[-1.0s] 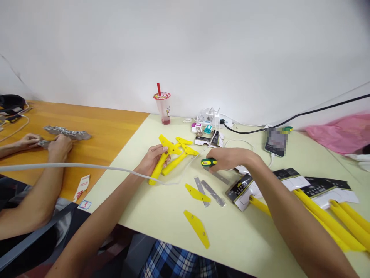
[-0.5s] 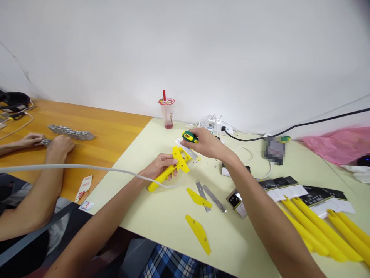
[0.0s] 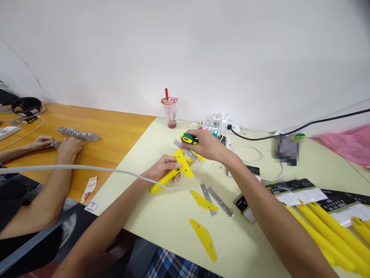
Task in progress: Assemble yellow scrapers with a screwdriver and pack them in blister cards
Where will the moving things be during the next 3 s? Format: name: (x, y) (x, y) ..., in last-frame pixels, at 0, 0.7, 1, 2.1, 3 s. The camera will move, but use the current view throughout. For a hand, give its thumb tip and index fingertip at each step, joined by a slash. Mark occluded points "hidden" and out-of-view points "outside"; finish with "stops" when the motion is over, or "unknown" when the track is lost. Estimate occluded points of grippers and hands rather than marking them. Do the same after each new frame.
green and yellow screwdriver: (190, 139) (188, 140) (187, 144) (195, 150) (194, 149)
metal scraper blade: (186, 150) (184, 150) (186, 157) (191, 158) (190, 159)
right hand: (180, 144)/(192, 144) (179, 145)/(191, 145) (178, 152)/(190, 148) (190, 159)/(196, 153) (188, 159)/(192, 154)

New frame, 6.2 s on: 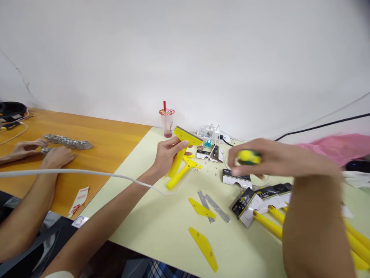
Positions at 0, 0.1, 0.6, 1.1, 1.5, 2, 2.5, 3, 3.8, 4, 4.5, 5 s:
yellow scraper: (180, 154) (184, 156) (181, 166) (178, 168) (177, 168) (177, 169) (177, 169) (178, 169) (182, 178) (181, 179) (182, 180) (179, 175)
green and yellow screwdriver: hidden (224, 157) (215, 164) (212, 163) (210, 161) (209, 161) (208, 161) (207, 162) (194, 157) (194, 157) (197, 153) (207, 153)
metal scraper blade: (190, 134) (192, 136) (188, 148) (184, 150) (184, 150) (184, 151) (184, 150) (185, 151) hidden hidden hidden (190, 159)
left hand: (189, 143)/(188, 143) (191, 145)/(191, 144) (187, 154)/(184, 157) (184, 157)/(181, 158) (183, 157)/(180, 158) (183, 157)/(181, 158) (183, 157)/(182, 158) (184, 157)/(184, 158) (194, 168)/(193, 168) (195, 170)/(194, 168) (196, 171)/(195, 170) (191, 164)/(191, 164)

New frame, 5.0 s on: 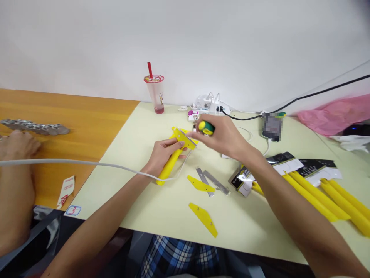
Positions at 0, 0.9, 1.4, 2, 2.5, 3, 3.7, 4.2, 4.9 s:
yellow scraper: (175, 156) (172, 152) (170, 151) (168, 150) (172, 152) (171, 152) (176, 137) (176, 135) (171, 145)
green and yellow screwdriver: (206, 128) (224, 163) (203, 144) (198, 142) (196, 134) (195, 133) (201, 128) (204, 126) (205, 144)
metal scraper blade: (186, 137) (181, 132) (179, 131) (176, 129) (179, 130) (179, 130) (183, 124) stops
left hand: (188, 143)/(187, 143) (181, 138)/(179, 141) (179, 136)/(177, 139) (176, 135)/(176, 138) (181, 137)/(181, 139) (182, 138)/(180, 140) (179, 145)/(187, 130) (175, 144)/(187, 133) (174, 139)/(172, 126)
right hand: (188, 136)/(202, 136) (212, 165)/(214, 167) (196, 150)/(195, 148) (193, 146)/(194, 147) (186, 137)/(187, 139) (183, 138)/(187, 136) (183, 136)/(190, 135) (185, 132)/(190, 132) (205, 153)/(203, 150)

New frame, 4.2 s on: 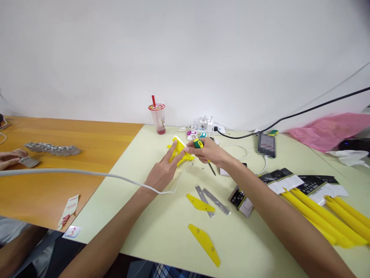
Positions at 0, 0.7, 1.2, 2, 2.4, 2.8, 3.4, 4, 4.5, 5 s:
yellow scraper: (175, 153) (170, 163) (174, 167) (181, 173) (181, 175) (181, 177) (181, 178) (181, 179) (179, 173) (180, 174)
green and yellow screwdriver: (199, 144) (203, 161) (212, 143) (201, 147) (200, 152) (199, 152) (200, 153) (200, 151) (207, 134) (198, 139)
metal scraper blade: (181, 141) (181, 143) (188, 148) (185, 149) hidden hidden hidden hidden (192, 156) (194, 158)
left hand: (174, 162)/(185, 151) (173, 157)/(171, 145) (180, 161)/(177, 152) (186, 168)/(184, 160) (188, 169)/(185, 160) (189, 171)/(185, 162) (190, 172)/(187, 163) (189, 173)/(186, 164) (184, 166)/(183, 158) (185, 166)/(185, 158)
right hand: (182, 150)/(187, 150) (204, 170)/(202, 168) (200, 149)/(201, 150) (187, 150)/(189, 152) (190, 157)/(190, 158) (190, 161)/(192, 161) (190, 162)/(192, 161) (188, 166)/(194, 158) (197, 135)/(201, 127) (190, 142)/(197, 134)

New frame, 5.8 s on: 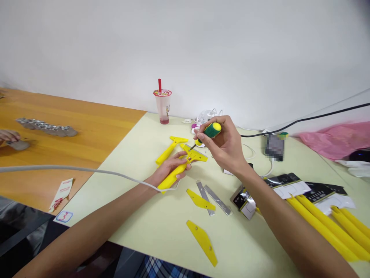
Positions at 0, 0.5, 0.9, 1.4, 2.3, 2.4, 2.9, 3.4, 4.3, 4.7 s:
green and yellow screwdriver: (209, 132) (208, 133) (206, 140) (201, 128) (206, 135) (205, 133) (207, 135) (204, 136) (203, 138) (200, 138)
left hand: (188, 160)/(187, 152) (188, 161)/(187, 152) (188, 160)/(186, 152) (189, 162)/(186, 154) (185, 158)/(182, 149) (184, 158)/(182, 149) (186, 158)/(183, 148) (186, 158)/(182, 150) stops
right hand: (199, 135)/(208, 128) (198, 136)/(208, 128) (191, 144)/(201, 130) (189, 134)/(192, 124) (197, 140)/(196, 133) (198, 140)/(196, 133) (198, 139)/(200, 135) (194, 141)/(195, 132) (195, 140)/(194, 134) (192, 142)/(193, 135)

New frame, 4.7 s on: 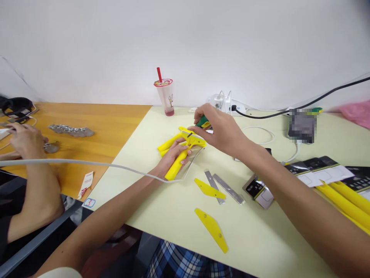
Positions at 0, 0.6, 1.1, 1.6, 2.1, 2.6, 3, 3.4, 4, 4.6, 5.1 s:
yellow scraper: (182, 156) (180, 154) (180, 152) (176, 148) (175, 148) (175, 148) (176, 149) (177, 150) (177, 150) (176, 149) (175, 148)
green and yellow screwdriver: (202, 123) (202, 120) (203, 122) (219, 107) (217, 120) (218, 121) (223, 112) (218, 114) (218, 115) (218, 115) (215, 118)
metal scraper blade: (197, 136) (196, 134) (193, 133) (185, 127) (185, 125) (185, 127) (187, 130) (189, 131) (190, 132) (189, 131) (186, 130)
left hand: (188, 145)/(184, 138) (188, 144)/(183, 136) (186, 143)/(181, 135) (183, 139)/(178, 130) (181, 139)/(176, 129) (181, 139)/(177, 130) (182, 140)/(178, 134) (182, 141)/(182, 135) (183, 141)/(183, 135) (180, 140)/(179, 135) (178, 139)/(177, 133)
right hand: (194, 128)/(194, 120) (195, 127)/(196, 120) (189, 126)/(201, 121) (199, 109)/(211, 110) (208, 121)/(214, 121) (208, 123)/(216, 122) (208, 112)/(220, 114) (202, 113)/(215, 115) (202, 115)/(215, 116) (201, 116)/(213, 117) (199, 120)/(211, 118)

